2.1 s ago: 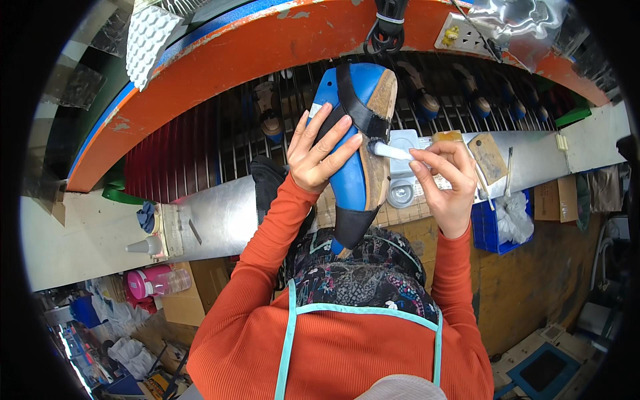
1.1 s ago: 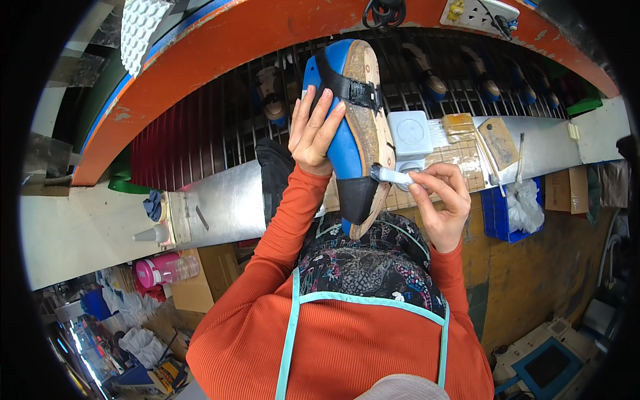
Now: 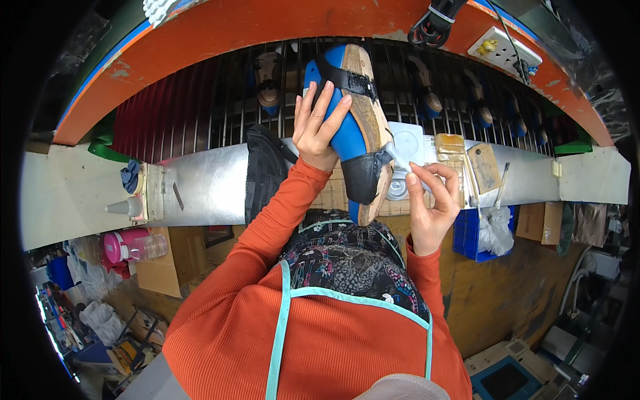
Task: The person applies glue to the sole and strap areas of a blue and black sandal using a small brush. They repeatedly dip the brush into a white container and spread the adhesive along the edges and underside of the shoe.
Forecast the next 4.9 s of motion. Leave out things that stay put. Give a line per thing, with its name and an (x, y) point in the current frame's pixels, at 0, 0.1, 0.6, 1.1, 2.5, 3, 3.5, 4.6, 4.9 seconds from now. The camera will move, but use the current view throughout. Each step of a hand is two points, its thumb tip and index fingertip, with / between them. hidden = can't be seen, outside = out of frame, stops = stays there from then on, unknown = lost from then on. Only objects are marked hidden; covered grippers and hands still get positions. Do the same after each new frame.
blue and black sandal on a last: (355, 132) (356, 131) (363, 132) (367, 129) (349, 144) (345, 140) (345, 135) (367, 148) (369, 155)
small white glue brush: (405, 165) (406, 162) (403, 179) (402, 189) (401, 201) (392, 187) (395, 177) (394, 147) (392, 146)
left hand: (347, 118)/(352, 97) (347, 117)/(352, 97) (351, 115)/(357, 90) (361, 119)/(357, 87) (339, 140)/(340, 110) (336, 140)/(339, 109) (335, 135)/(337, 104) (350, 191)/(355, 145) (361, 204)/(372, 166)
right hand: (409, 177)/(414, 164) (410, 174)/(416, 162) (405, 187)/(411, 176) (405, 191)/(412, 179) (404, 208)/(407, 197) (397, 195)/(398, 186) (397, 184)/(401, 173) (398, 155)/(399, 141) (398, 153)/(398, 140)

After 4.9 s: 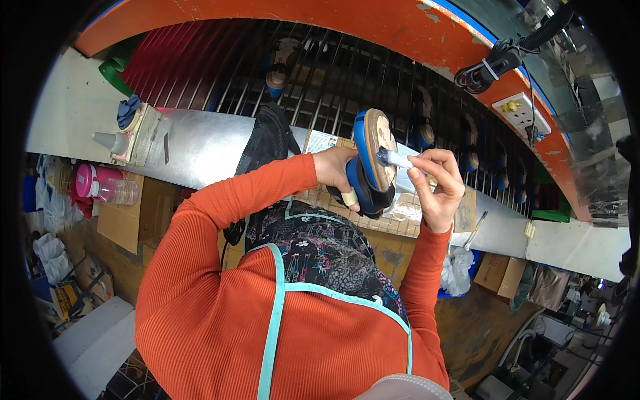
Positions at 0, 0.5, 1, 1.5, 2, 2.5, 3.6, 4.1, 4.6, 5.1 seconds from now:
blue and black sandal on a last: (372, 165) (376, 175) (376, 186) (338, 149) (286, 144) (314, 140) (375, 163) (378, 162) (375, 161) (364, 162)
small white glue brush: (404, 162) (412, 164) (414, 149) (417, 219) (390, 220) (382, 219) (419, 153) (426, 148) (415, 166) (387, 182)
left hand: (352, 208)/(371, 176) (352, 220)/(381, 197) (342, 233)/(381, 220) (323, 193)/(358, 138) (267, 102)/(334, 123) (308, 114)/(346, 138) (376, 150)/(378, 141) (379, 143)/(382, 145) (379, 121)/(388, 144) (355, 109)/(376, 136)
right hand: (407, 170)/(411, 158) (413, 172)/(418, 160) (418, 153)/(420, 141) (414, 222)/(415, 217) (390, 222)/(391, 222) (387, 222)/(384, 223) (419, 165)/(428, 154) (426, 158)/(434, 147) (420, 177)/(424, 165) (393, 189)/(399, 178)

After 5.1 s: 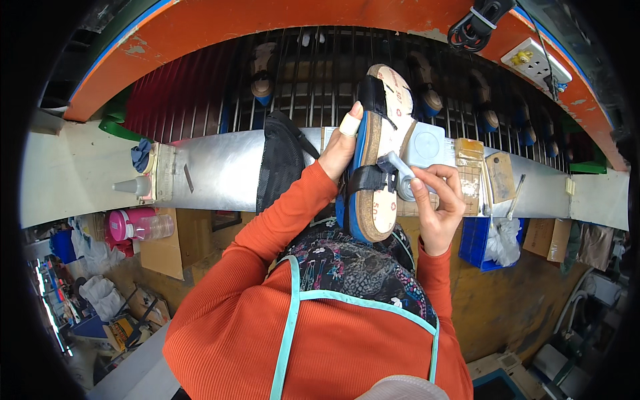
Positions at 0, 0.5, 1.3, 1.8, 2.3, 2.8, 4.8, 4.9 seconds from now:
blue and black sandal on a last: (378, 153) (373, 152) (369, 135) (375, 138) (356, 137) (358, 137) (357, 142) (356, 136)
small white glue brush: (406, 171) (409, 136) (398, 171) (423, 146) (402, 193) (398, 173) (366, 206) (364, 206)
left hand: (353, 101)/(386, 122) (354, 110)/(377, 127) (350, 86)/(372, 104) (361, 87)/(385, 110) (341, 97)/(354, 109) (347, 101)/(354, 109) (338, 94)/(381, 105) (339, 91)/(379, 104)
right hand: (414, 177)/(417, 164) (414, 152)/(422, 138) (403, 181)/(405, 168) (422, 161)/(425, 148) (408, 201)/(409, 189) (403, 185)/(406, 173) (380, 209)/(377, 197) (380, 206)/(378, 193)

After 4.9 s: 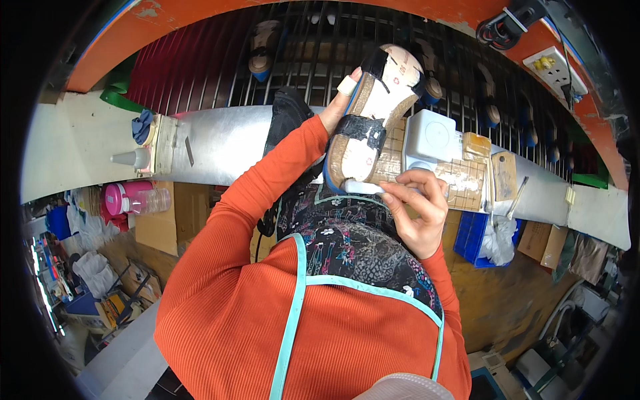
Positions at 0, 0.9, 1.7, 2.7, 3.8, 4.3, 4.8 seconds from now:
blue and black sandal on a last: (369, 118) (386, 112) (449, 130) (271, 131) (406, 88) (441, 79) (460, 71)
small white glue brush: (373, 189) (423, 154) (459, 110) (458, 167) (440, 99) (445, 98) (447, 81)
left hand: (356, 71)/(395, 89) (360, 85)/(367, 92) (328, 117)/(376, 106) (232, 121)/(276, 84) (358, 108)/(369, 111) (367, 108)/(381, 111) (363, 97)/(377, 102)
right hand: (390, 190)/(389, 177) (378, 169)/(418, 144) (432, 108)/(447, 108) (458, 170)/(441, 177) (446, 110)/(449, 108) (450, 112)/(459, 108) (451, 95)/(460, 93)

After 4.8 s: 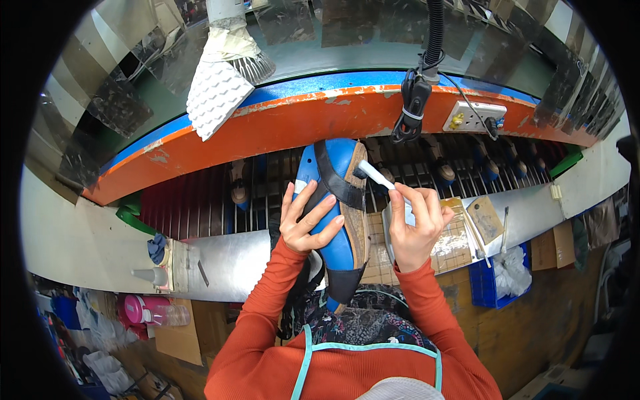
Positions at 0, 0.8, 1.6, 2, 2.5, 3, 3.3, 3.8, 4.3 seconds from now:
blue and black sandal on a last: (338, 220) (317, 190) (298, 191) (291, 179) stops
small white glue brush: (385, 182) (435, 214) hidden hidden (438, 226) (419, 265) (418, 264) (416, 272) (432, 233)
blue and black sandal on a last: (382, 169) (382, 169) (384, 180) (381, 179) (371, 244) (281, 204) (282, 212) (320, 238) (381, 230)
left hand: (332, 215)/(340, 218) (316, 203)/(304, 186) (294, 206)/(304, 203) (302, 205)/(319, 214) (341, 237)/(370, 229) (253, 251)/(270, 185) (278, 262)/(266, 193) (336, 242)/(316, 208) (375, 214)/(378, 207)
right hand: (391, 192)/(397, 187) (436, 224)/(431, 220) (377, 188)/(384, 170) (373, 178)/(380, 162) (425, 244)/(424, 239) (419, 267)/(420, 266) (419, 266)/(420, 265) (419, 271)/(414, 275) (439, 245)/(447, 235)

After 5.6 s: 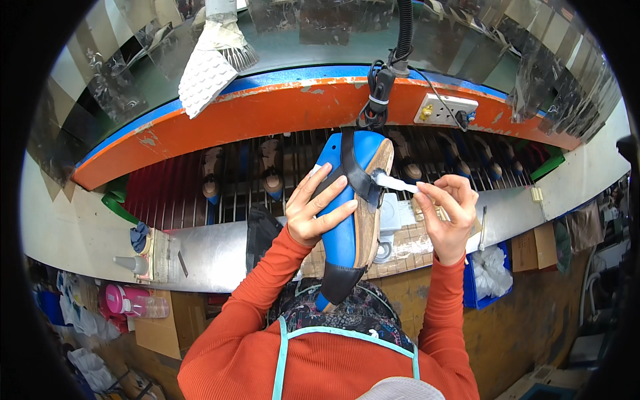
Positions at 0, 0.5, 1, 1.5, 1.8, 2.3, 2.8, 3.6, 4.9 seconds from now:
small white glue brush: (406, 187) (403, 192) (400, 186) (407, 182) (391, 224) (384, 210) (387, 203) (385, 222) (385, 258)
blue and black sandal on a last: (352, 215) (351, 219) (348, 216) (347, 217) (341, 213) (345, 211) (345, 208) (342, 206) (348, 211)
left hand: (347, 207)/(356, 202) (348, 207)/(354, 198) (343, 206)/(349, 197) (345, 205)/(348, 195) (341, 199)/(341, 189) (340, 201)/(349, 195) (341, 200)/(350, 194) (337, 195)/(345, 189) (342, 198)/(339, 180)
right hand: (416, 197)/(422, 185) (414, 200)/(419, 188) (416, 194)/(418, 182) (413, 195)/(416, 184) (396, 228)/(397, 217) (391, 225)/(399, 216) (396, 216)/(407, 206) (396, 226)/(397, 216) (388, 268)/(391, 258)

